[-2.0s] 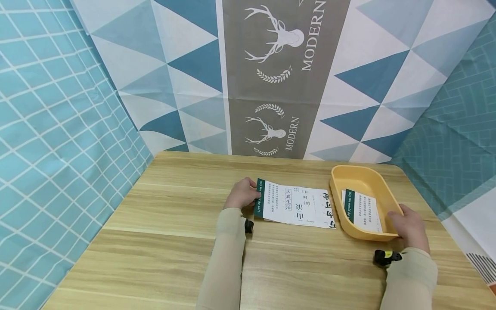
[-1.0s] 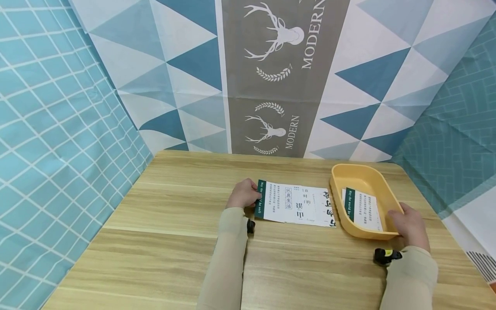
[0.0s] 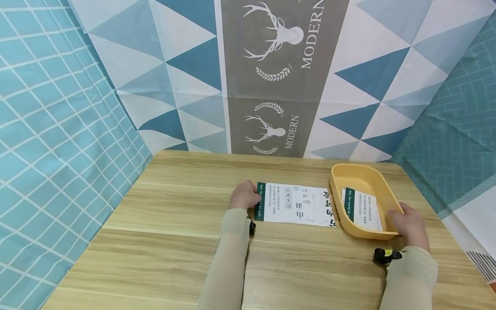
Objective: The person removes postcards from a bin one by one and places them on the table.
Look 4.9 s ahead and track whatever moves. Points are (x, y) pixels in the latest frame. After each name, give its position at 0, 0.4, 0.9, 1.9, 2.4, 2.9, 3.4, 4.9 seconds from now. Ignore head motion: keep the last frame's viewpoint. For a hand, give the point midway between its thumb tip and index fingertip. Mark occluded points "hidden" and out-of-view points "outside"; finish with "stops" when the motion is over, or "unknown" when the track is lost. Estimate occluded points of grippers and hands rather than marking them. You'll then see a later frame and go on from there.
left hand: (253, 197) (253, 198) (253, 196) (252, 194) (255, 193) (256, 192) (257, 193) (377, 223)

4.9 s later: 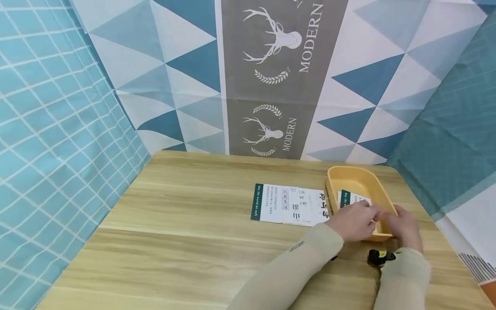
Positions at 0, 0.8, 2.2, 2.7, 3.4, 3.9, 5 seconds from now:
white postcard with green stripe: (355, 199) (362, 204) (363, 203) (362, 196) (372, 193) (367, 192) (261, 195)
left hand: (372, 224) (361, 225) (368, 214) (360, 210) (366, 203) (357, 195) (248, 189)

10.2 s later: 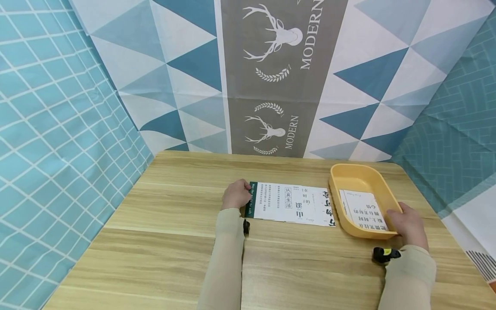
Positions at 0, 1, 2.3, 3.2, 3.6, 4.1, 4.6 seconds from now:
left hand: (245, 193) (245, 193) (262, 186) (367, 219) (365, 222) stops

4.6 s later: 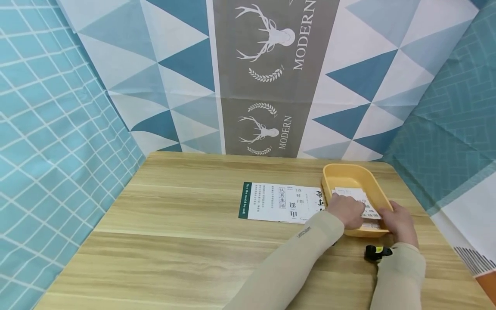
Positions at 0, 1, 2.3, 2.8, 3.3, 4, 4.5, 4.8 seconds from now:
white postcard with black characters: (358, 201) (358, 198) (375, 197) (301, 176) (243, 186) (245, 197) stops
left hand: (357, 220) (359, 212) (356, 197) (284, 178) (230, 188) (232, 196) stops

